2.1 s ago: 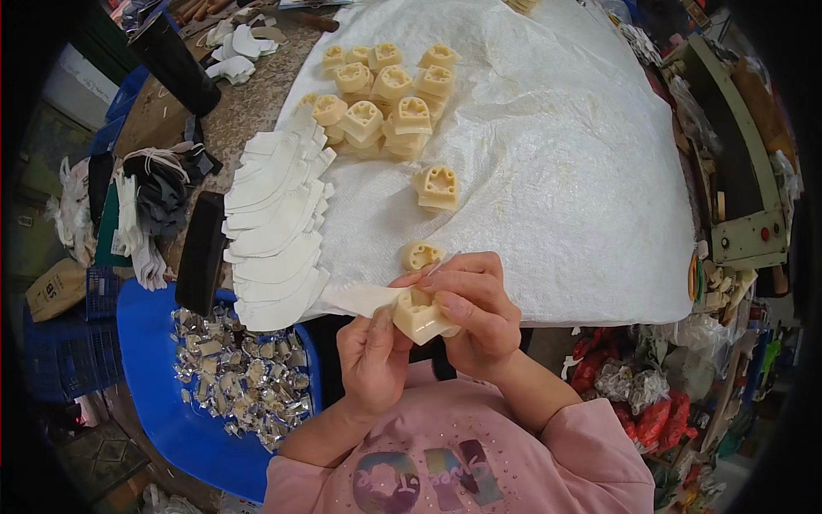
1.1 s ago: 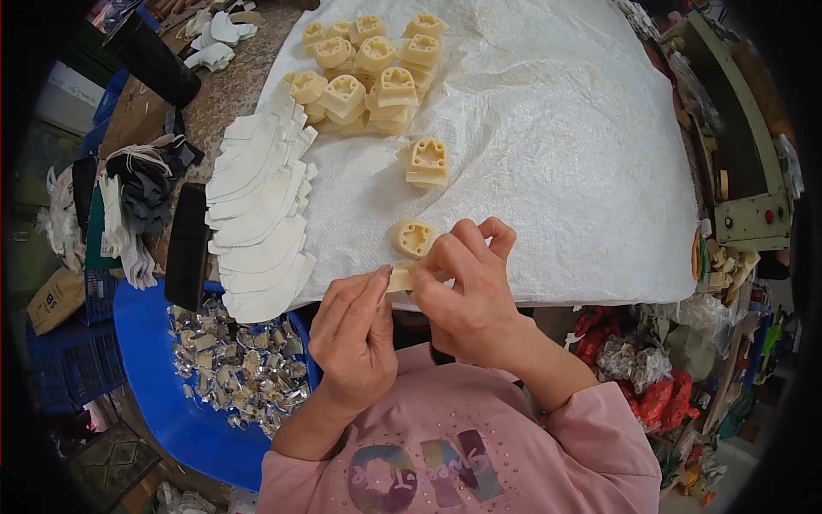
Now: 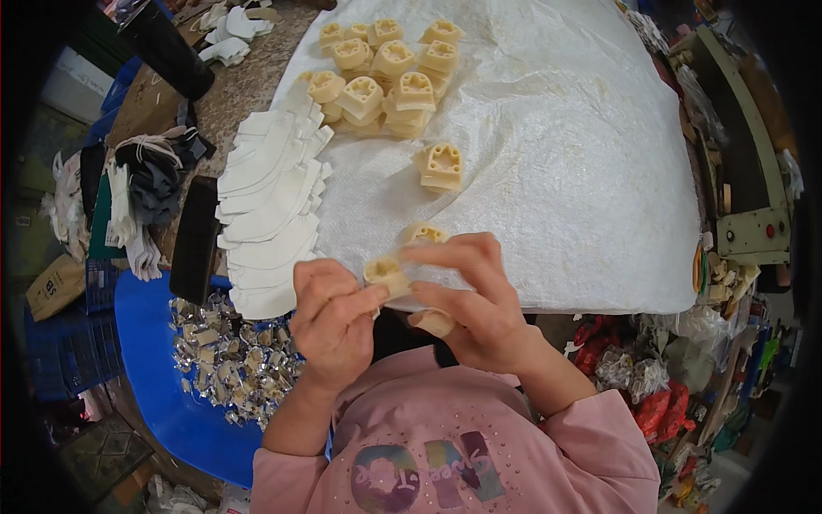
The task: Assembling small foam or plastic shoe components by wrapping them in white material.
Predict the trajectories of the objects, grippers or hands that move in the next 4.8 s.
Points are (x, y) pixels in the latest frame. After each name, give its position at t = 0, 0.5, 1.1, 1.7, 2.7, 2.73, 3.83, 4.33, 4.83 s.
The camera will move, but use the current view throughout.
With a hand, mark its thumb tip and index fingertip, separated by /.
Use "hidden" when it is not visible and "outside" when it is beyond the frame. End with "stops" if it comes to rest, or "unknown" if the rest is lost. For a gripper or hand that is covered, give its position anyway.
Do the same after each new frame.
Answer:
cream plastic heel block: (387, 276) (428, 315) (419, 291) (431, 305) (429, 297) (428, 296) (422, 314) (422, 295) (423, 284)
curved white and silver wrapping strip: (403, 297) (441, 291) (431, 283) (439, 295) (428, 282) (426, 284) (420, 306) (419, 276) (435, 274)
left hand: (380, 296)/(388, 290) (411, 327)/(415, 324) (400, 302)/(406, 300) (420, 314)/(413, 315) (422, 317)/(417, 318) (427, 323)/(421, 321) (406, 317)/(410, 254) (397, 280)/(395, 229) (445, 316)/(400, 238)
right hand: (420, 315)/(413, 298) (475, 290)/(448, 277) (446, 289)/(426, 271) (435, 288)/(421, 242) (436, 319)/(422, 278) (437, 320)/(423, 275) (413, 314)/(396, 289) (431, 293)/(407, 258) (435, 289)/(431, 260)

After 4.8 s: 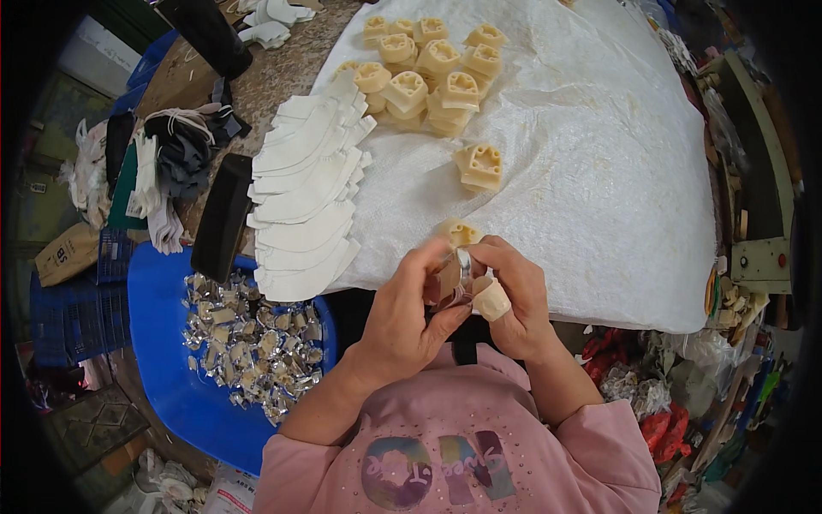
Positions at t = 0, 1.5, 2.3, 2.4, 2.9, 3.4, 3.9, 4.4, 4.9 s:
cream plastic heel block: (451, 280) (425, 287) hidden hidden hidden hidden hidden hidden hidden
curved white and silver wrapping strip: (464, 271) (433, 259) hidden hidden hidden hidden hidden hidden hidden
cream plastic heel block: (459, 234) (459, 234) (459, 234) (459, 234) (459, 234) (459, 234) (448, 240) (485, 233) (451, 281)
curved white and silver wrapping strip: hidden hidden (300, 202) (300, 202) (293, 200) (285, 135) (357, 236) (388, 250) (403, 261)
left hand: (470, 313)/(431, 234) (446, 284)/(404, 266) (279, 299)/(261, 274) (325, 277)/(317, 246) (366, 258)/(356, 218) (362, 266)/(347, 214) (338, 245)/(371, 225) (362, 252)/(389, 222) (396, 268)/(433, 251)
right hand: (462, 285)/(461, 257) (437, 280)/(425, 249) (364, 170)/(360, 156) (357, 170)/(354, 159) (315, 186)/(321, 182) (407, 124)/(392, 111) (476, 261)/(458, 243) (496, 252)/(477, 221) (451, 287)/(464, 263)

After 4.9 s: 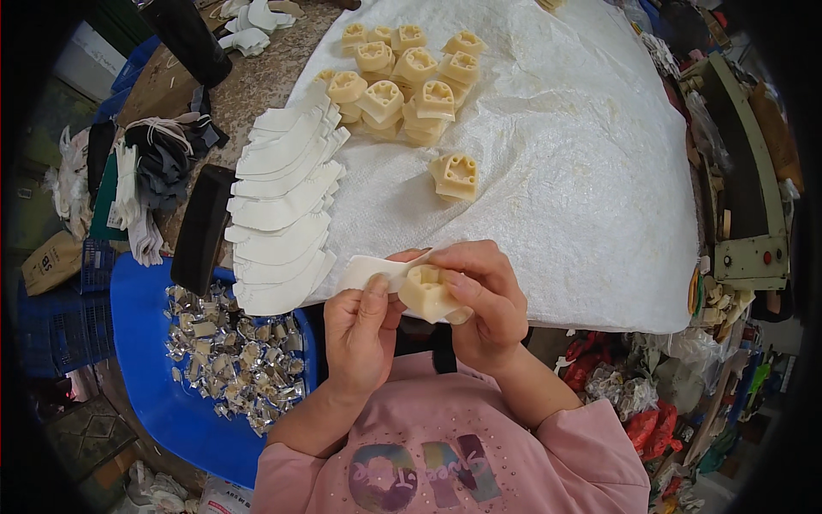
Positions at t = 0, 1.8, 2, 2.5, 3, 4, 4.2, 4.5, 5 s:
cream plastic heel block: (430, 293) (427, 297) (425, 303) (412, 290) (426, 317) (436, 321) (426, 306) (426, 292) (438, 296)
curved white and silver wrapping strip: (383, 272) (415, 294) (415, 297) (402, 309) (439, 295) (453, 304) (426, 294) (429, 277) (425, 291)
left hand: (375, 280)/(412, 262) (412, 293)/(411, 280) (424, 294)/(411, 291) (401, 299)/(403, 297) (413, 329)/(414, 324) (422, 327)/(415, 333) (417, 314)/(415, 320) (414, 297)/(409, 283) (432, 299)/(425, 289)
right hand: (430, 298)/(442, 276) (439, 308)/(428, 291) (439, 315)/(427, 299) (422, 307)/(425, 288) (468, 292)/(449, 282) (443, 317)/(430, 284) (433, 306)/(420, 267) (448, 291)/(430, 256) (445, 292)/(443, 281)

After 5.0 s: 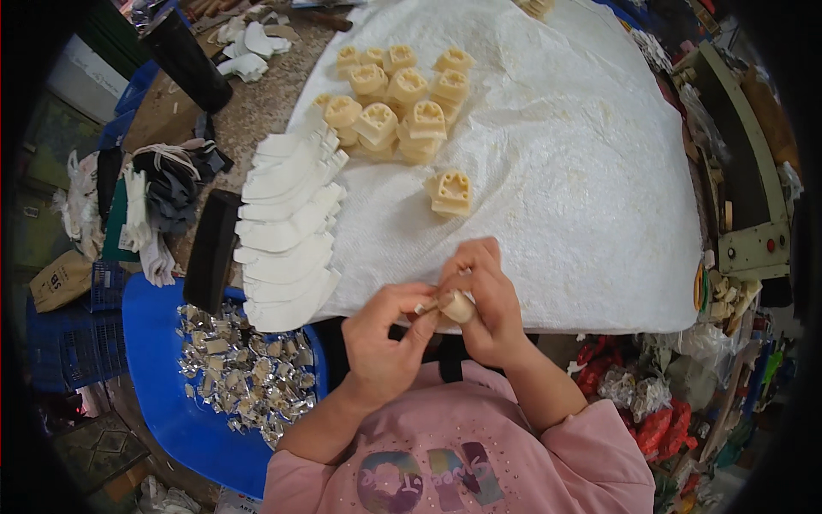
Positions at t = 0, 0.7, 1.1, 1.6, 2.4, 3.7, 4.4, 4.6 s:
cream plastic heel block: (439, 308) (435, 316) (423, 319) (421, 325) (414, 300) (413, 299) (420, 315) (424, 317)
curved white and silver wrapping strip: (428, 305) (416, 310) (420, 298) (420, 313) (412, 289) (424, 285) (424, 291) (431, 290)
left hand: (434, 311)/(426, 302) (409, 325)/(421, 262) (402, 310)/(412, 259) (405, 317)/(407, 269) (422, 355)/(387, 254) (437, 335)/(397, 260) (423, 326)/(407, 290) (440, 327)/(405, 303)
right hand: (446, 304)/(443, 294) (435, 332)/(430, 289) (435, 308)/(415, 279) (419, 323)/(396, 299) (418, 300)/(425, 290) (421, 310)/(422, 291) (434, 292)/(417, 287) (442, 296)/(415, 288)

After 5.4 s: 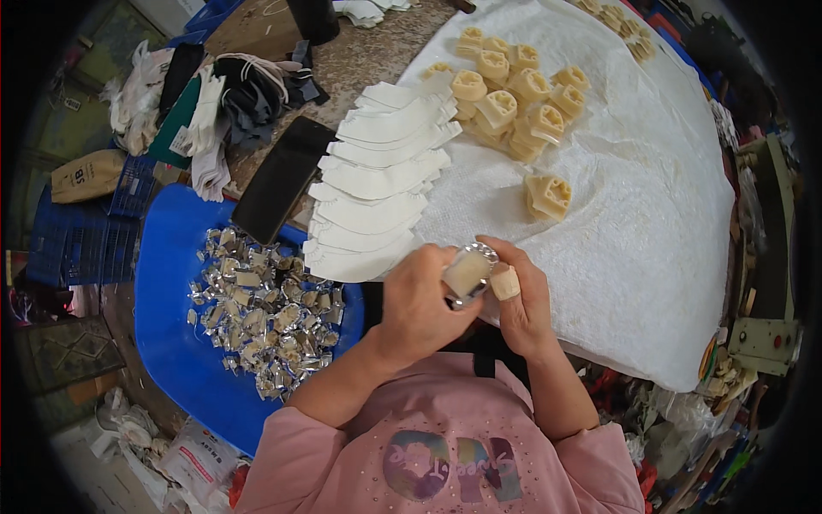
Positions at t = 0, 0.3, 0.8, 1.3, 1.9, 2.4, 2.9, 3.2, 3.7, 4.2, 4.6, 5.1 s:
cream plastic heel block: (467, 272) (274, 260) hidden hidden hidden hidden hidden hidden hidden hidden hidden hidden
curved white and silver wrapping strip: (480, 251) (279, 243) hidden hidden hidden hidden hidden hidden hidden hidden hidden hidden
cream plastic heel block: (554, 195) (554, 195) (554, 195) (554, 195) (554, 195) (544, 217) (596, 212) (553, 247) (502, 295) (505, 292) (492, 272) (490, 268)
curved white and silver wrapping strip: hidden hidden hidden hidden hidden (520, 194) (503, 184) (467, 204) (457, 256) (458, 272) (463, 266) (482, 286)
left hand: (477, 285)/(454, 255) (286, 269)/(257, 249) (345, 259)/(343, 239) (348, 258)/(342, 236) (453, 285)/(463, 251) (498, 192)/(515, 171) (493, 184)/(509, 156) (443, 200)/(470, 184) (452, 263)/(486, 250) (464, 278)/(486, 251) (452, 265)/(461, 258) (473, 283)/(480, 262)
right hand: (492, 268)/(482, 242) (448, 229)/(437, 203) (361, 219)/(355, 211) (349, 218)/(339, 208) (460, 275)/(454, 261) (552, 228)/(546, 191) (594, 227)/(604, 207) (552, 262)/(570, 237) (506, 292)/(523, 282) (512, 287)/(531, 276) (513, 296)/(513, 281) (501, 298)/(499, 286)

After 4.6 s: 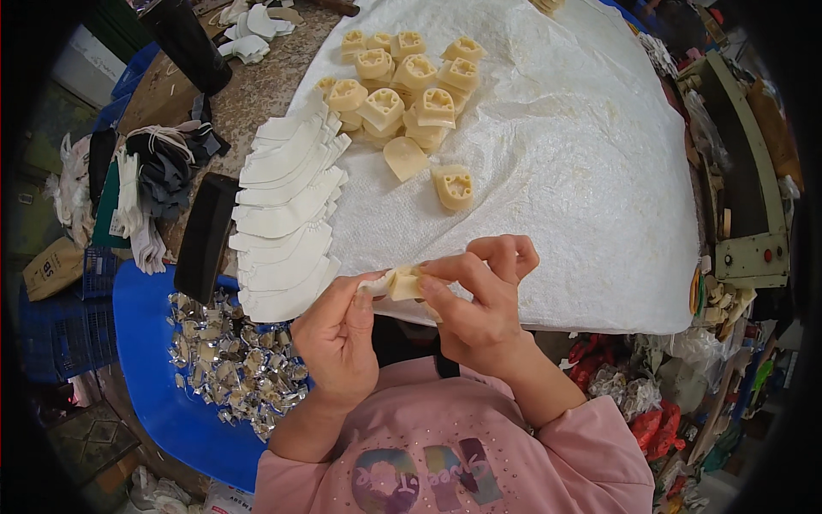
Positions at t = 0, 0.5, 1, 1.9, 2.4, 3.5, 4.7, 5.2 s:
cream plastic heel block: (406, 284) (408, 279) (419, 307) (406, 306) (424, 293) (428, 292) (402, 304) (407, 316)
curved white and silver wrapping strip: (375, 285) (405, 299) (412, 303) (436, 276) (428, 281) (437, 273) (396, 282) (402, 308)
left hand: (360, 288)/(375, 276) (392, 298)/(394, 276) (414, 303)/(407, 296) (400, 315)/(395, 316) (411, 310)/(416, 301) (423, 297)/(414, 281) (396, 304)/(396, 250) (410, 325)/(404, 255)
right hand: (439, 300)/(428, 288) (433, 303)/(424, 294) (449, 312)/(430, 302) (447, 291)/(431, 279) (444, 296)/(415, 279) (442, 289)/(433, 276) (412, 313)/(405, 271) (402, 311)/(390, 304)

